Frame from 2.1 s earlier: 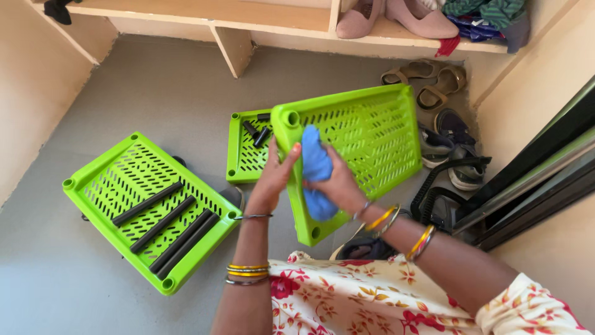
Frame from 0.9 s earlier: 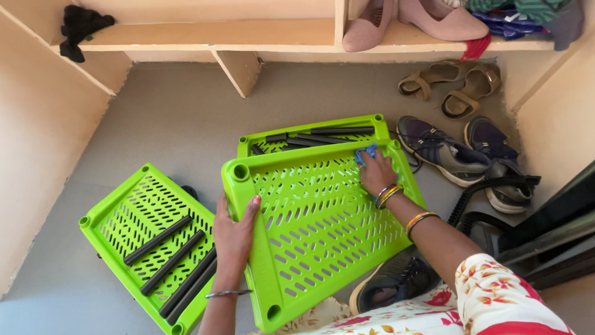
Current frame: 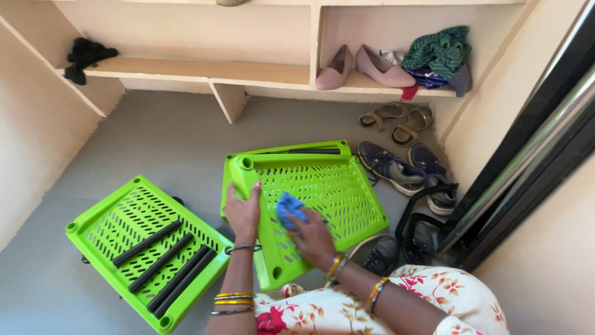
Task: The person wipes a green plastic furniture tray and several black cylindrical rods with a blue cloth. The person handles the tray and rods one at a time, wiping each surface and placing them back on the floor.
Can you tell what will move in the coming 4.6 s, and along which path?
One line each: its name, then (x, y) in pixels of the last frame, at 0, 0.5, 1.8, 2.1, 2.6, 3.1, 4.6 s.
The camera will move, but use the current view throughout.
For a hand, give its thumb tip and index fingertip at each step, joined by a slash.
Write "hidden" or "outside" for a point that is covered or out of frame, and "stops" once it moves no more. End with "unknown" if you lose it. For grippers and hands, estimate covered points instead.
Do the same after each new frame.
green plastic tray: (311, 209) (316, 205) (176, 201) (149, 213) (145, 252) (149, 256) (155, 243)
blue cloth: (290, 210) (369, 242) (276, 269) (255, 256) (247, 252) (241, 249) (259, 217)
left hand: (258, 183)/(232, 181) (267, 192)/(253, 188) (167, 293)/(148, 282) (138, 315)/(131, 294) (126, 333)/(124, 324) (140, 326)/(135, 318) (263, 226)/(255, 214)
right hand: (293, 234)/(290, 213) (361, 217)/(374, 232) (253, 269)/(254, 257) (242, 256)/(238, 245) (237, 259)/(236, 250) (230, 254)/(234, 239) (264, 190)/(250, 200)

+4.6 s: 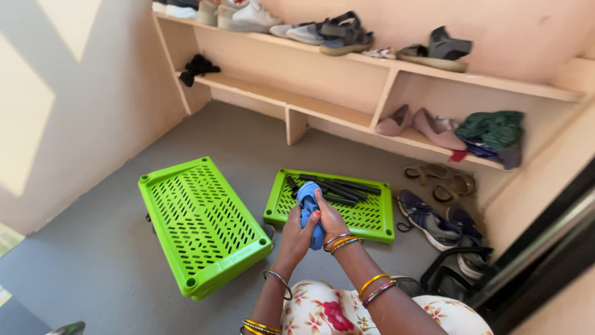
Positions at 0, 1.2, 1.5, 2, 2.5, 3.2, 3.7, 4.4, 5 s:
blue cloth: (310, 209) (377, 215) (365, 234) (362, 238) (388, 234) (363, 177) (366, 189) (347, 185) (372, 201)
short black rod: (299, 200) (299, 200) (299, 200) (299, 200) (299, 200) (330, 183) (318, 193) (325, 192) (332, 191)
left hand: (316, 213)/(307, 206) (307, 225)/(303, 227) (337, 248)/(321, 237) (336, 255)/(335, 239) (299, 215)/(299, 207) (328, 173)/(329, 179) (306, 181)/(320, 186) (319, 177)/(328, 181) (325, 178)/(327, 182)
right hand: (318, 189)/(303, 196) (373, 214)/(373, 203) (367, 241)/(366, 222) (372, 250)/(362, 236) (391, 238)/(385, 227) (364, 182)/(359, 168) (372, 176)/(365, 174) (347, 204)/(340, 181) (369, 197)/(367, 186)

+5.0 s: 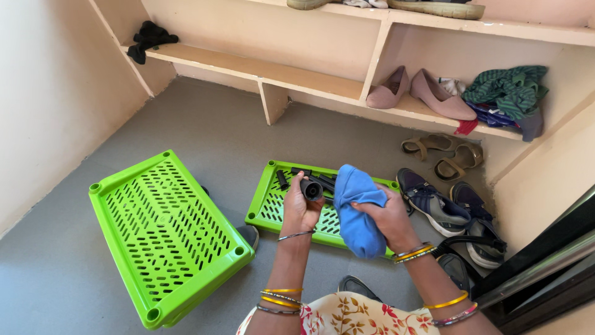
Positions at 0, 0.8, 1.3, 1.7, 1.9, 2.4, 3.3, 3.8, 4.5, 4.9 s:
blue cloth: (358, 209) (350, 225) (356, 216) (368, 220) (366, 221) (361, 223) (367, 210) (360, 211) (366, 216) (359, 213)
short black rod: (311, 189) (308, 182) (334, 197) (344, 196) (337, 206) (335, 189) (341, 192) (331, 204) (338, 202) (321, 182)
left hand: (301, 174)/(303, 179) (315, 174)/(314, 172) (334, 204)/(342, 187) (354, 204)/(346, 190) (343, 197)/(336, 203) (332, 177)/(331, 189) (344, 202)/(336, 185) (342, 216)/(340, 196) (337, 185)/(344, 196) (307, 176)/(310, 169)
right hand: (353, 205)/(352, 188) (349, 224)/(339, 201) (343, 214)/(350, 195) (367, 194)/(362, 187) (351, 211)/(353, 204) (361, 199)/(357, 197) (360, 201)/(367, 188) (356, 216)/(349, 196) (361, 210)/(358, 196) (355, 205)/(357, 192)

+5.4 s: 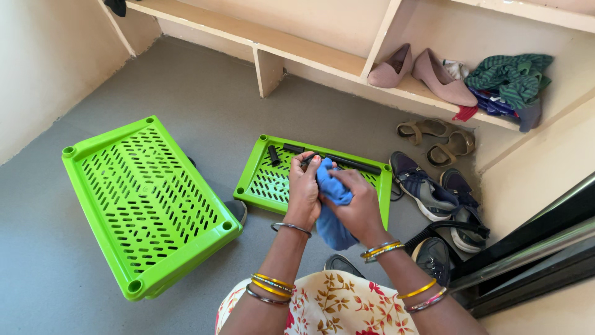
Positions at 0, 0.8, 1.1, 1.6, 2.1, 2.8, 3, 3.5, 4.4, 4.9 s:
blue cloth: (334, 200) (347, 207) (339, 204) (334, 217) (330, 201) (351, 202) (333, 199) (320, 206) (323, 178) (352, 171)
short black rod: (308, 164) (320, 179) (297, 170) (310, 177) (302, 174) (294, 171) (306, 173) (292, 172) (304, 193) (292, 179)
left hand: (317, 157)/(313, 153) (306, 155)/(321, 159) (277, 156)/(300, 156) (295, 158)/(301, 165) (284, 157)/(304, 163) (279, 156)/(297, 163) (289, 157)/(308, 163) (289, 160)/(290, 162) (319, 164)/(309, 161) (276, 155)/(282, 162)
right hand: (324, 197)/(330, 174) (341, 186)/(336, 174) (332, 197)/(330, 176) (323, 212)/(319, 194) (323, 191)/(325, 170) (355, 171)/(359, 165) (327, 189)/(341, 175) (309, 208)/(310, 195) (343, 171)/(353, 145) (374, 154)/(353, 149)

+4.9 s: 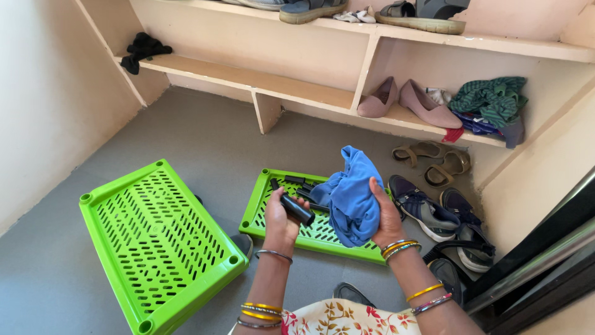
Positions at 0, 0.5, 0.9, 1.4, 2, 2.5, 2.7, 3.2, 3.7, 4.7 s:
blue cloth: (351, 198) (324, 222) (360, 206) (353, 226) (333, 216) (347, 223) (346, 219) (318, 213) (326, 221) (342, 221)
short black rod: (297, 209) (304, 193) (318, 198) (348, 189) (307, 197) (318, 198) (318, 194) (300, 194) (304, 190) (300, 196)
left hand: (280, 187)/(286, 194) (309, 186)/(308, 186) (323, 192)/(310, 186) (341, 202)/(338, 195) (316, 189)/(314, 198) (327, 191)/(331, 197) (305, 183)/(317, 190) (290, 184)/(307, 185) (299, 180)/(306, 187) (286, 182)/(294, 185)
right hand: (370, 181)/(351, 177) (326, 208)/(320, 191) (366, 190)/(363, 184) (346, 201)/(340, 194) (324, 233)/(322, 192) (335, 213)/(334, 193) (340, 209)/(340, 187) (320, 232)/(312, 199) (323, 231)/(321, 201) (343, 222)/(342, 197)

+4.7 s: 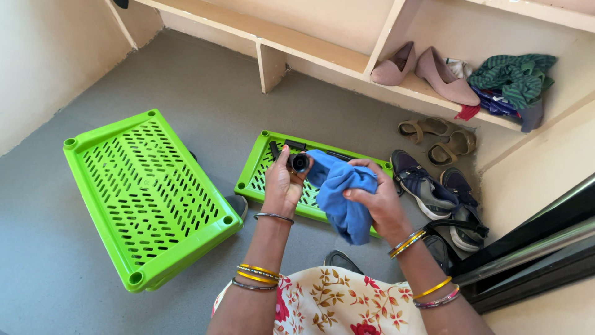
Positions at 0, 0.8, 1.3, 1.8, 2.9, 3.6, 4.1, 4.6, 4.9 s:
blue cloth: (344, 194) (330, 208) (320, 203) (355, 189) (359, 197) (367, 187) (342, 190) (349, 191) (350, 200)
short black rod: (297, 163) (298, 165) (300, 164) (320, 174) (330, 175) (313, 185) (323, 190) (328, 187) (324, 185)
left hand: (284, 147)/(292, 151) (297, 154)/(294, 156) (297, 153)/(296, 156) (337, 175)/(334, 165) (338, 186)/(334, 162) (318, 166)/(316, 167) (325, 166)/(323, 166) (330, 160)/(319, 175) (322, 157)/(315, 172)
right hand: (346, 194)/(347, 168) (321, 205)/(322, 179) (317, 220)/(316, 190) (355, 191)/(350, 161) (355, 189)/(353, 173) (357, 188)/(364, 159) (341, 198)/(340, 176) (346, 196)/(346, 177) (337, 197)/(338, 183)

